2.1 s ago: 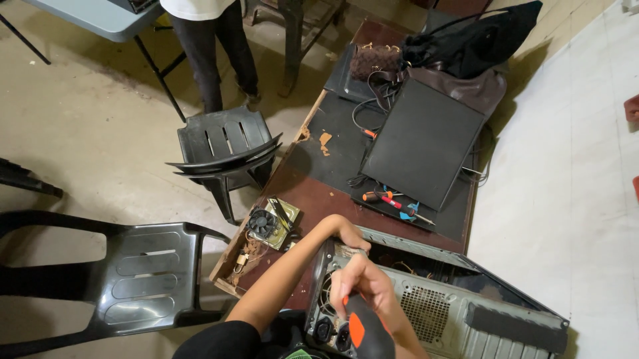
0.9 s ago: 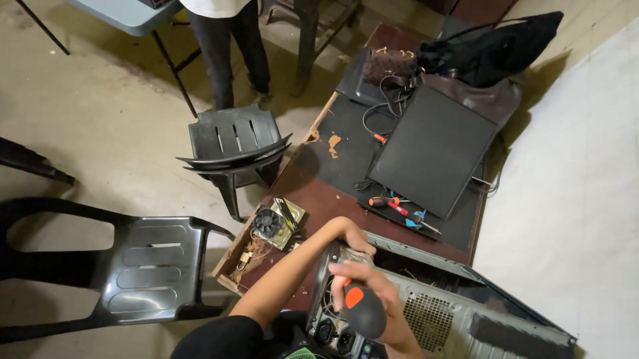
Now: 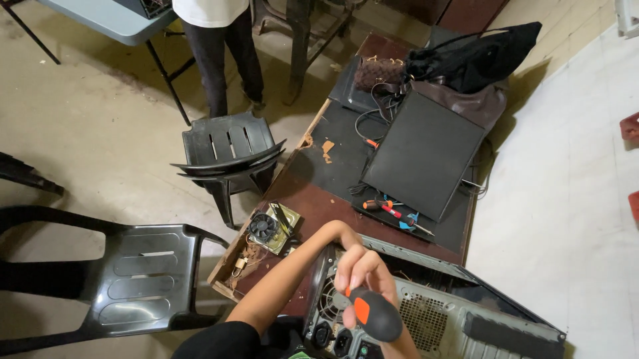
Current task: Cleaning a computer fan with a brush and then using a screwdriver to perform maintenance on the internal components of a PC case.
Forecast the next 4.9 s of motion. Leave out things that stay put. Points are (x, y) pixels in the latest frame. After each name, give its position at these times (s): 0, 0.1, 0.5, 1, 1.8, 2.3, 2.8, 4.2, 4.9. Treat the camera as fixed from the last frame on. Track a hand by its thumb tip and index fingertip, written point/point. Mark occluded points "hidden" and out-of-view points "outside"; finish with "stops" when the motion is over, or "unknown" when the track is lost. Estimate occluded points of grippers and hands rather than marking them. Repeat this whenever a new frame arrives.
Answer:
large black and orange screwdriver: (369, 310) (370, 305) (370, 305) (355, 326) (428, 317) (352, 267) (325, 279) (323, 300) (346, 291)
left hand: (371, 260)/(359, 258) (371, 260)/(359, 258) (371, 255)/(354, 258) (370, 259)/(354, 261) (370, 260)/(355, 262) (357, 256)/(360, 260) (369, 258)/(357, 259) (371, 259)/(359, 264) (358, 264)/(354, 262)
right hand: (355, 326)/(350, 287) (351, 304)/(343, 289) (356, 278)/(350, 280) (365, 283)/(329, 300) (438, 280)/(381, 313) (359, 272)/(351, 266) (339, 273)/(344, 277) (347, 273)/(343, 285) (358, 267)/(362, 262)

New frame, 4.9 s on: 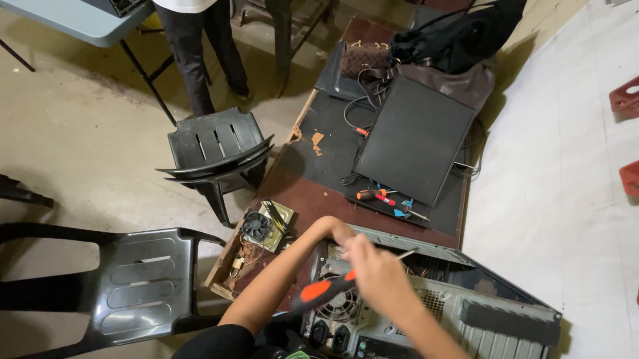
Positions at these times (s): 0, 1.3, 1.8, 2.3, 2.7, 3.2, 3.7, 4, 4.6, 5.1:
large black and orange screwdriver: (337, 284) (379, 298) (370, 336) (356, 353) (348, 357) outside (342, 348) (340, 344) (344, 304) (362, 275)
open black PC case: (429, 299) (433, 300) (424, 308) (413, 314) (404, 308) (397, 305) (397, 287) (396, 279) (399, 270) (392, 265)
left hand: (353, 253)/(349, 252) (368, 258)/(353, 260) (364, 273)/(348, 271) (360, 277)/(343, 274) (359, 276)/(336, 280) (353, 280)/(333, 282) (355, 263)/(335, 267) (351, 262)/(335, 265) (356, 256)/(347, 257) (356, 281)/(355, 272)
right hand: (348, 259)/(351, 254) (393, 276)/(393, 275) (391, 307)/(389, 302) (380, 321)/(379, 317) (373, 327)/(369, 326) (364, 341)/(361, 341) (358, 321)/(357, 319) (352, 316)/(352, 313) (356, 293)/(357, 294) (354, 278)/(357, 282)

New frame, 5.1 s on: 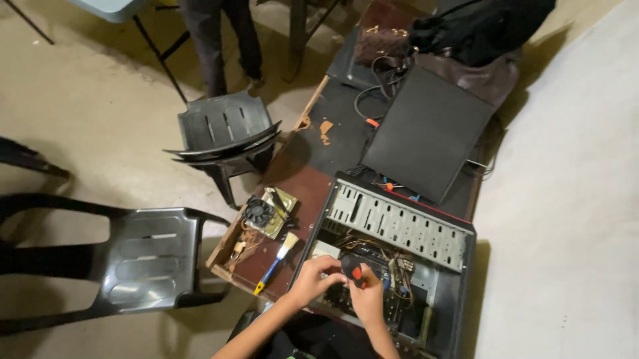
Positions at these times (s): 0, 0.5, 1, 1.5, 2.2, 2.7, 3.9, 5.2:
large black and orange screwdriver: (355, 272) (367, 277) (396, 279) (413, 281) (398, 288) (403, 238) (321, 263) (291, 272)
left hand: (348, 279)/(348, 269) (302, 249)/(305, 247) (266, 240)/(267, 241) (263, 240)/(268, 238) (291, 257)/(293, 252) (307, 288)/(304, 291) (324, 277)/(315, 258) (289, 281)/(289, 271)
right hand: (347, 274)/(350, 279) (352, 281)/(354, 278) (381, 280)/(383, 284) (398, 281)/(397, 290) (387, 287)/(390, 292) (400, 246)/(405, 237) (337, 255)/(320, 252) (347, 280)/(350, 271)

